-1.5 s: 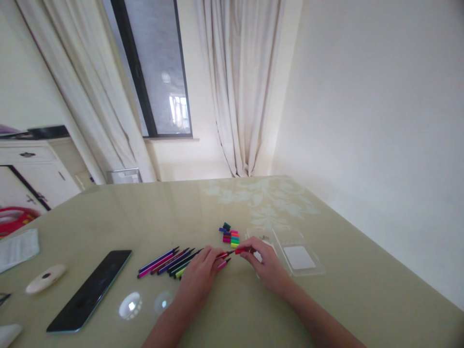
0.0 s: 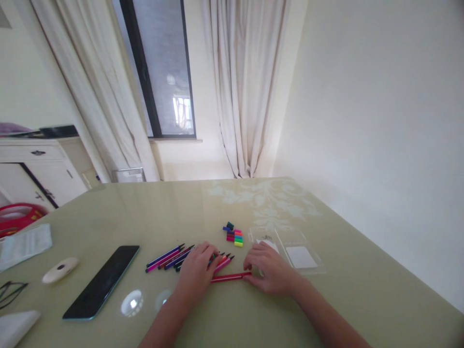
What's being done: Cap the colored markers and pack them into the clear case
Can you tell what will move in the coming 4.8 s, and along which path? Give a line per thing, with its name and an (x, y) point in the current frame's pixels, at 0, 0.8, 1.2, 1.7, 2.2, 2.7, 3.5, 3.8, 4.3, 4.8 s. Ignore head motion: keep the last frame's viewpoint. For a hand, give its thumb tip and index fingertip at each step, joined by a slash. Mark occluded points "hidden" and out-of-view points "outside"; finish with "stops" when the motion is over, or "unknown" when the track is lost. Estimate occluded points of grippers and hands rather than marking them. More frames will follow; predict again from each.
red marker: (229, 277) (237, 294) stops
pink marker: (222, 264) (222, 258) (223, 251) (228, 254) (228, 257) (235, 292) (228, 298) stops
red cap: (246, 275) (251, 297) stops
pink cap: hidden (242, 225) (246, 242) (241, 249) (238, 255) (247, 287) (246, 291) stops
orange cap: (239, 234) (239, 234) (239, 234) (239, 234) (239, 234) (239, 239) (241, 248) (242, 245) (237, 250) (237, 252)
left hand: (221, 254)/(219, 260) (226, 254)/(224, 261) (223, 252)/(226, 253) (225, 254)/(227, 255) (227, 258)/(228, 261) (237, 299)/(236, 295) (222, 264)/(219, 267) (223, 257)/(219, 262) (226, 256)/(224, 260) (227, 257)/(227, 261)
right hand: (246, 278)/(246, 275) (242, 229)/(240, 230) (244, 242)/(240, 240) (240, 249)/(235, 248) (237, 253)/(235, 254) (242, 242)/(238, 240) (245, 250)/(238, 248) (241, 244)/(236, 244) (237, 249)/(232, 249) (239, 243)/(235, 247)

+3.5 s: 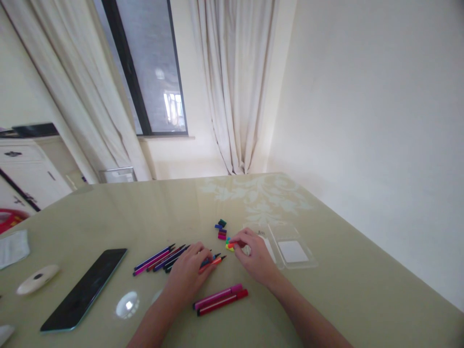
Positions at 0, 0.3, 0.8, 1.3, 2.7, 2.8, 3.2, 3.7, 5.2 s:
orange marker: (212, 264) (213, 256) (218, 254) (216, 256) (213, 296) stops
light blue marker: (207, 260) hidden hidden hidden (207, 255) (208, 255) (216, 254) (221, 263) (213, 290)
orange cap: (232, 246) (232, 243) (227, 249) (228, 250) (232, 286) stops
light blue cap: hidden hidden hidden hidden (230, 245) (229, 245) (226, 249) (231, 258) (231, 281)
left hand: (215, 263)/(212, 265) (215, 256)/(212, 261) (217, 255)/(216, 259) (218, 255)/(219, 259) (209, 253)/(209, 256) (210, 253)/(209, 255) (215, 257)/(215, 259) (218, 266)/(215, 270) (205, 255)/(205, 257)

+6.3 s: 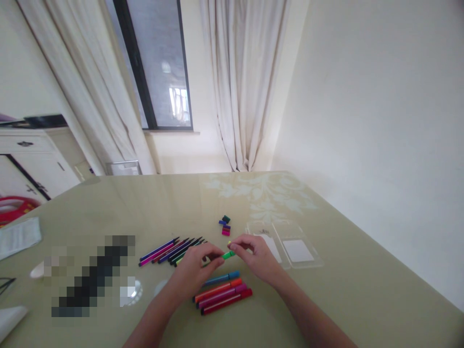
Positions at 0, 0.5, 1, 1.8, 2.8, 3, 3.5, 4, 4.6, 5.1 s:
bright green marker: (223, 257) (215, 280) stops
yellow-green marker: hidden (198, 245) (212, 251) (220, 258) (214, 274) stops
dark green marker: hidden hidden hidden hidden (204, 242) (213, 241) (214, 244) (216, 247) (215, 256) (210, 267)
bright green cap: (230, 253) (233, 271) stops
yellow-green cap: hidden (234, 247) (229, 245) (227, 254) (231, 266) stops
dark green cap: (226, 220) (226, 220) (226, 220) (226, 220) (236, 230) (232, 235) (230, 240) (226, 243) (226, 251) (226, 260)
left hand: (223, 258)/(225, 259) (199, 247)/(199, 249) (211, 251)/(212, 255) (219, 260)/(219, 263) (207, 241)/(208, 244) (213, 242)/(216, 243) (214, 245)/(217, 245) (217, 247)/(221, 248) (217, 258)/(217, 260) (190, 243)/(190, 244)
right hand: (231, 244)/(228, 247) (237, 249)/(233, 249) (234, 244)/(226, 243) (230, 246)/(227, 247) (240, 232)/(236, 231) (234, 239)/(230, 234) (230, 242)/(225, 238) (230, 245)/(229, 241) (232, 236)/(228, 234) (238, 223)/(236, 225)

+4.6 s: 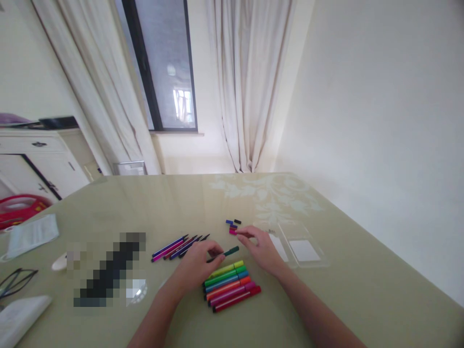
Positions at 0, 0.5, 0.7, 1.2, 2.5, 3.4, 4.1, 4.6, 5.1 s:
dark green marker: (224, 254) (221, 266) stops
black marker: (196, 244) (199, 242) (206, 243) (221, 244) (221, 261) stops
magenta marker: (168, 251) (168, 251) (168, 251) (168, 251) hidden (184, 244) (221, 241) (225, 244) (225, 255)
dark green cap: (234, 249) (235, 259) stops
black cap: (238, 221) (239, 224) (241, 235) (237, 240) (233, 256) stops
magenta cap: (233, 233) (233, 233) (233, 233) (233, 233) (235, 235) (240, 239) (236, 235) (231, 243) (232, 253)
left hand: (225, 257)/(225, 259) (197, 242)/(198, 243) (204, 243)/(205, 244) (218, 244)/(219, 247) (188, 237)/(189, 242) (179, 242)/(180, 246) (219, 241)/(222, 243) (226, 244)/(228, 247) (223, 256)/(223, 260)
right hand: (239, 236)/(235, 234) (244, 224)/(242, 225) (243, 237)/(240, 234) (238, 242)/(234, 238) (237, 243)/(231, 241) (242, 244)/(235, 240) (238, 236)/(233, 235) (235, 241)/(232, 241) (238, 241)/(228, 234)

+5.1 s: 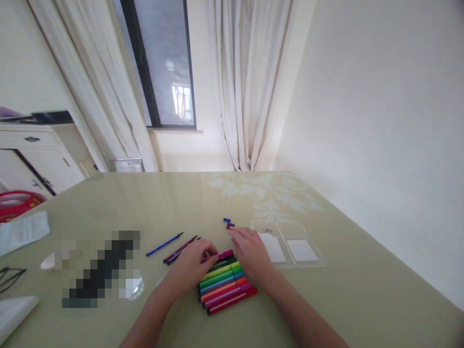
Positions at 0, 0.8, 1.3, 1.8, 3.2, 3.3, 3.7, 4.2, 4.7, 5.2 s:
dark red marker: (178, 250) (199, 232) (219, 240) (222, 245) (213, 254) stops
dark purple marker: (175, 258) (175, 258) (175, 258) (175, 258) (213, 238) (215, 239) (218, 242) (216, 245) (216, 245) (213, 258)
dark red cap: (230, 227) (233, 239) (228, 237) (227, 243) (222, 253) (222, 253) (222, 253) hidden hidden hidden
dark purple cap: (231, 224) (231, 224) (231, 224) (231, 224) (231, 234) (230, 235) (226, 240) (224, 244) (226, 244) hidden
left hand: (220, 256)/(219, 260) (197, 232)/(200, 233) (215, 240)/(219, 241) (220, 243)/(223, 247) (211, 238)/(213, 240) (211, 238)/(214, 240) (215, 239)/(218, 245) (215, 236)/(216, 244) (213, 236)/(213, 244) (205, 225)/(208, 233)
right hand: (235, 240)/(226, 233) (238, 242)/(232, 243) (234, 238)/(228, 236) (229, 243)/(230, 242) (234, 235)/(229, 233) (234, 236)/(228, 234) (230, 239)/(229, 239) (229, 244)/(226, 241) (228, 246)/(224, 243) (226, 251)/(223, 254)

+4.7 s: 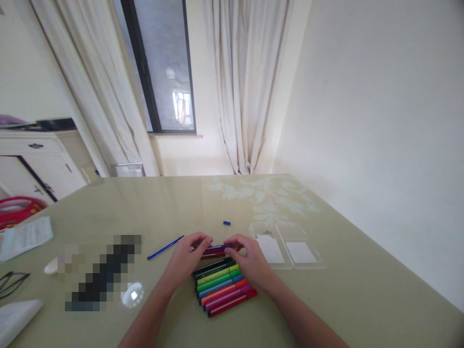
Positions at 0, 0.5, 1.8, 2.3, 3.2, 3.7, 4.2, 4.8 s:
red marker: (232, 304) (232, 304) (232, 304) (232, 304) (246, 294) (219, 271) (219, 264) (225, 263)
pink marker: (228, 298) (228, 298) (228, 298) (228, 298) (236, 293) (214, 270) (211, 273) (206, 276)
orange marker: (224, 293) (224, 293) (224, 293) (224, 293) (234, 286) (213, 266) (210, 268) (207, 271)
light blue marker: (221, 287) (221, 287) (221, 287) (221, 287) (233, 279) hidden hidden (209, 263)
magenta marker: (214, 251) (214, 251) (214, 251) (209, 252) (202, 253) (197, 249) (193, 245) hidden
dark purple marker: (216, 247) (213, 260) (213, 260) hidden hidden hidden hidden hidden
blue marker: (165, 247) (165, 247) (217, 241) (219, 246) (205, 246) (189, 242) (195, 239) (195, 239)
clear plastic case: (287, 247) (287, 247) (287, 247) (287, 247) (284, 247) (270, 250) stops
red cap: (252, 294) (252, 294) (252, 294) (252, 294) (251, 292) (227, 266) (228, 260) (218, 240)
orange cap: (241, 283) (241, 283) (241, 283) (241, 283) (240, 283) (220, 261) hidden hidden
blue cap: (227, 223) (227, 223) (232, 236) (226, 244) (219, 241) (214, 237) (210, 233) hidden
left hand: (213, 238)/(213, 246) (205, 228)/(208, 236) (217, 242)/(220, 240) (222, 247)/(224, 248) (249, 303)/(239, 250) (225, 269)/(221, 237) (227, 262)/(227, 263) (215, 235)/(215, 232)
right hand: (227, 248)/(224, 245) (226, 253)/(223, 256) (236, 237)/(231, 235) (231, 242)/(227, 241) (277, 226)/(279, 226) (262, 232)/(261, 228) (260, 231)/(257, 223) (226, 248)/(224, 240)

